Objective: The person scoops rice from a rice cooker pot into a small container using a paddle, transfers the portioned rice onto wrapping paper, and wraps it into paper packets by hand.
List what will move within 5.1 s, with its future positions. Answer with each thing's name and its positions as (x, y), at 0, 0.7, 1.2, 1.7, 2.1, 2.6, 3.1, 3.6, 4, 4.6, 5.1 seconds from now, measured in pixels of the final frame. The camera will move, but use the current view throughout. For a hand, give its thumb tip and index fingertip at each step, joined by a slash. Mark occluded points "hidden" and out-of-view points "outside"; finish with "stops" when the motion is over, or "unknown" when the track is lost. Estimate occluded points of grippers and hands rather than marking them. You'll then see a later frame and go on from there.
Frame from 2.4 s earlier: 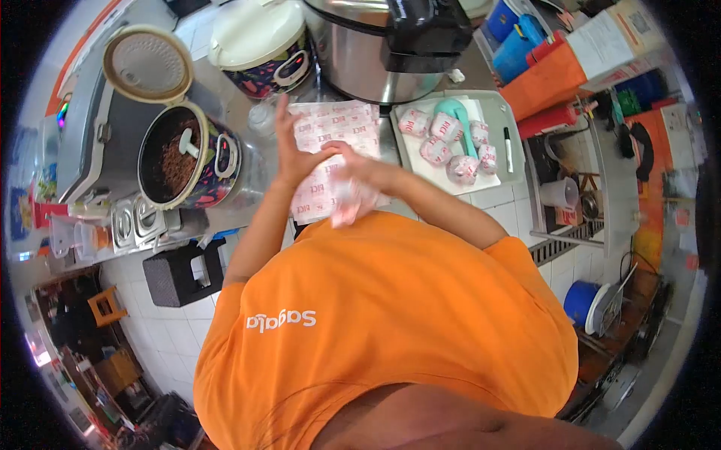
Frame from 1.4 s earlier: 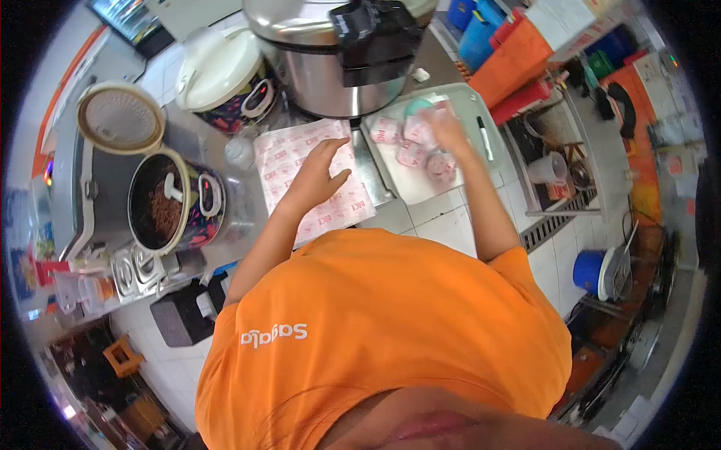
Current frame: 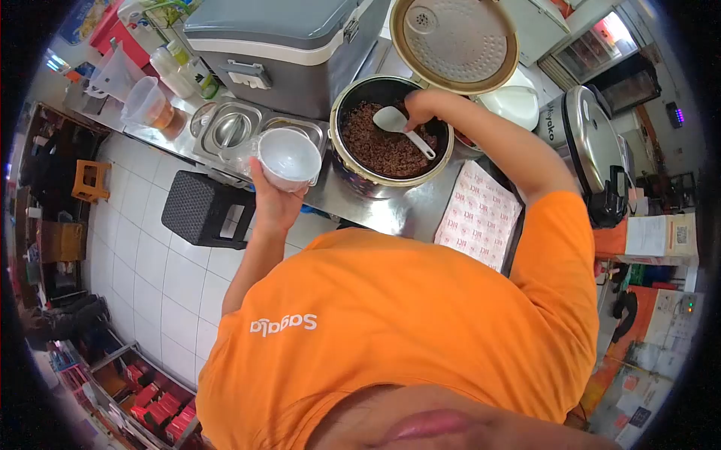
small white cup covered in clear plastic: (288, 159) (301, 149) (304, 148) (325, 110) (386, 93) (358, 89) (357, 98) (370, 97) (370, 107) (365, 101) (377, 123)
white rice paddle: (402, 127) (412, 121) (382, 139) (402, 123) (411, 109) (384, 142) (415, 95) (416, 89) (395, 113) (378, 120) (408, 122)
round portion of red rice: hidden hidden hidden hidden hidden (359, 94) (366, 94) (374, 95) (374, 101) (376, 110) (377, 119)
left hand: (249, 159)/(287, 141) (274, 155)/(310, 135) (275, 151)/(312, 135) (343, 118)/(330, 104) (394, 89)/(382, 83) (329, 77)/(353, 77) (358, 89)/(358, 86) (340, 75)/(372, 81) (365, 101)/(380, 97) (377, 108)/(356, 80) (355, 117)/(371, 102)
right hand: (410, 133)/(420, 123) (418, 119)/(428, 117) (386, 142)/(394, 144) (407, 122)/(413, 129) (420, 122)/(427, 121) (400, 139)/(408, 138) (430, 107)/(437, 113) (443, 105)/(444, 115) (409, 124)/(423, 125) (394, 131)/(390, 144) (429, 128)/(436, 126)

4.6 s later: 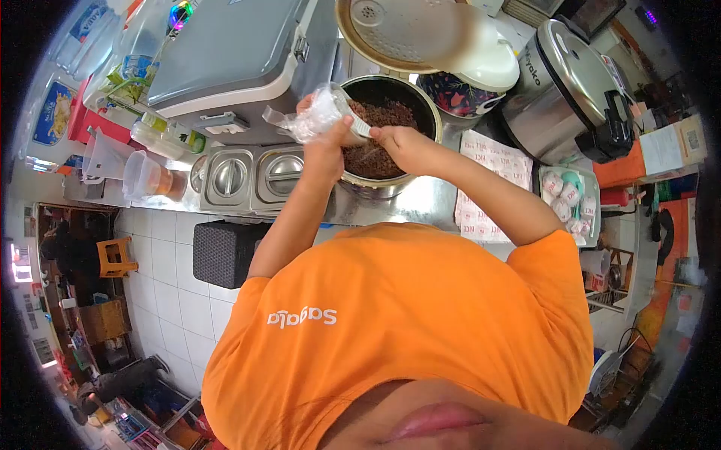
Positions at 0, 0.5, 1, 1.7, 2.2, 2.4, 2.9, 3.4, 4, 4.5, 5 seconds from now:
small white cup covered in clear plastic: (336, 116) (336, 134) (506, 192) (458, 147) (452, 138) stops
white rice paddle: (359, 125) (388, 116) (391, 122) stops
white wrapping paper with red RICE print: (491, 189) (491, 189) (491, 189) (499, 192) (499, 193) (500, 190) (498, 186) (492, 191) (495, 194) (495, 208) (490, 211)
round portion of red rice: (348, 121) (352, 130) (447, 168) (508, 199) (508, 199) (508, 199) (508, 199) hidden hidden hidden hidden
left hand: (349, 118)/(321, 98) (328, 138)/(341, 114) (514, 206)/(520, 184) (478, 141)/(472, 135) (493, 235)/(496, 219) (482, 218)/(478, 213) (475, 188)/(466, 193) (473, 197)/(463, 197) (504, 236)/(510, 217) (496, 219)/(505, 208) (483, 223)/(486, 219)
right hand: (375, 133)/(377, 145) (410, 117)/(417, 112) (521, 214)/(519, 214) (516, 232)/(517, 224) (514, 223)/(511, 221) (524, 218)/(520, 211) (524, 211)/(517, 207) (517, 203)/(516, 206) (507, 189)/(506, 174) (513, 223)/(507, 220) (511, 226)/(508, 221)

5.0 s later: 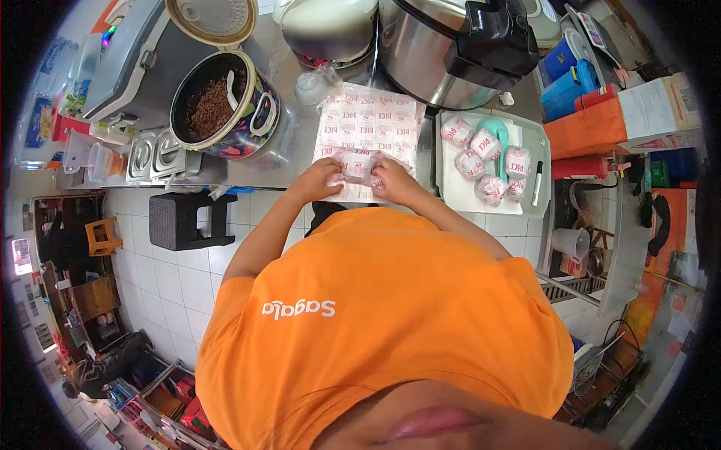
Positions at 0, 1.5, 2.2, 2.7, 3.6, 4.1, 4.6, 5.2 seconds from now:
small white cup covered in clear plastic: (312, 88) (312, 88) (312, 88) (314, 77) (157, 159) (168, 156) (157, 133) (153, 128)
white rice paddle: (231, 90) (231, 90) (231, 90) (231, 90) (221, 86) (210, 111) (190, 80) (196, 105)
white wrapping paper with red RICE print: (357, 165) (379, 137) (490, 150) hidden hidden hidden hidden hidden
left hand: (336, 177)/(339, 172) (373, 162)/(373, 151) (411, 127)/(416, 95) (311, 73)/(302, 68) (131, 171)/(149, 147) (146, 166)/(163, 142) (136, 142)/(149, 122) (133, 134)/(150, 119)
right hand: (378, 181)/(375, 176) (366, 145)/(382, 139) (466, 160)/(489, 142) (434, 119)/(445, 87) (222, 75)/(227, 72) (212, 100)/(226, 95) (200, 76)/(206, 75) (198, 100)/(208, 99)

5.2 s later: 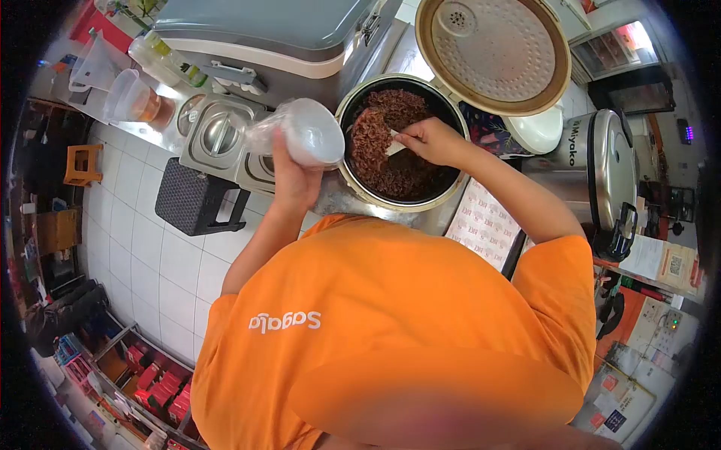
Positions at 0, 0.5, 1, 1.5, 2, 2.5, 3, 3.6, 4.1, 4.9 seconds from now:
small white cup covered in clear plastic: (309, 134) (403, 126) (364, 108) (340, 117) (383, 133) (386, 142) (379, 131) (371, 136) (371, 136) (498, 244)
white rice paddle: (391, 142) (399, 144) (406, 146) (408, 149) (406, 121) (395, 141) (405, 123) (389, 123) (376, 130) (399, 161)
round portion of red rice: hidden hidden (372, 112) (353, 126) (392, 131) (391, 156) (387, 142) (392, 141) (397, 140) (479, 227)
left hand: (279, 130)/(308, 115) (408, 127)/(390, 99) (329, 94)/(360, 85) (315, 109)/(337, 96) (351, 109)/(382, 104) (369, 138)/(386, 118) (354, 118)/(378, 102) (374, 144)/(355, 107) (378, 146)/(347, 106) (507, 259)/(505, 227)
right hand: (401, 140)/(406, 143) (438, 157)/(449, 161) (424, 147)/(434, 148) (426, 147)/(438, 155) (445, 167)/(442, 151) (422, 171)/(420, 187) (440, 151)/(449, 160) (433, 149)/(429, 165) (414, 166)/(404, 178) (498, 251)/(497, 249)

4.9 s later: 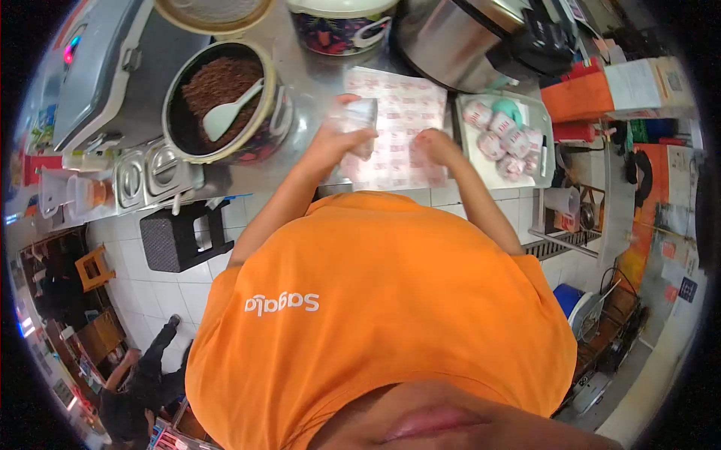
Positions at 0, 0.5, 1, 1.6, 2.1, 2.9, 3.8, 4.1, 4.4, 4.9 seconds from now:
small white cup covered in clear plastic: (357, 125) (381, 115) (324, 93) stops
white wrapping paper with red RICE print: (394, 128) (394, 128) (396, 127) (398, 124) (397, 124) (396, 131) (397, 150) (398, 151) (393, 158) (387, 145)
round portion of red rice: (324, 121) (403, 137) (403, 137) (403, 137) (403, 137) hidden hidden hidden hidden hidden
left hand: (370, 134)/(358, 102) (394, 124)/(386, 99) (387, 161)/(375, 135) (374, 172)/(371, 164) (375, 175)/(375, 163) (369, 146)/(358, 147) (394, 171)/(406, 151) (377, 151)/(387, 144) (379, 171)/(381, 167) (371, 147)/(366, 138)
right hand: (418, 140)/(419, 139) (425, 161)/(424, 155) (418, 165)/(419, 161) (427, 171)/(424, 164) (429, 163)/(426, 162) (426, 139)/(429, 133) (424, 164)/(419, 159) (426, 165)/(421, 162) (420, 167)/(417, 164) (411, 135)/(414, 128)

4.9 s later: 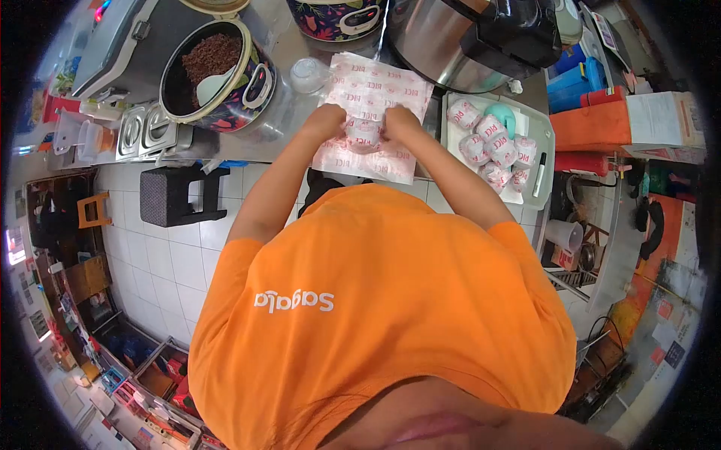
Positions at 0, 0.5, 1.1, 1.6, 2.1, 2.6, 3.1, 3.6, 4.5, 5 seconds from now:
small white cup covered in clear plastic: (308, 75) (308, 75) (308, 75) (308, 75) (308, 75) (312, 79) (203, 93) (144, 137) (173, 133) (163, 123)
white rice paddle: (213, 87) (213, 87) (213, 87) (213, 87) (213, 87) (213, 87) (213, 87) (200, 83) (202, 54) (198, 81)
white wrapping paper with red RICE print: (363, 133) (364, 138) (408, 132) (530, 119) (529, 127) (529, 127) hidden hidden hidden hidden
left hand: (341, 131)/(338, 121) (346, 138)/(350, 119) (396, 140)/(385, 91) (397, 139)/(402, 104) (346, 116)/(341, 84) (278, 127)/(280, 114) (161, 142)/(172, 84) (103, 160)/(125, 127) (122, 153)/(150, 119) (116, 140)/(143, 107)
right hand: (386, 125)/(390, 119) (385, 137)/(389, 136) (406, 127)/(398, 125) (532, 112)/(541, 110) (555, 115)/(556, 119) (313, 88)/(314, 66) (135, 82)/(140, 76) (219, 67)/(221, 65) (208, 49)/(218, 42) (197, 79)/(207, 79)

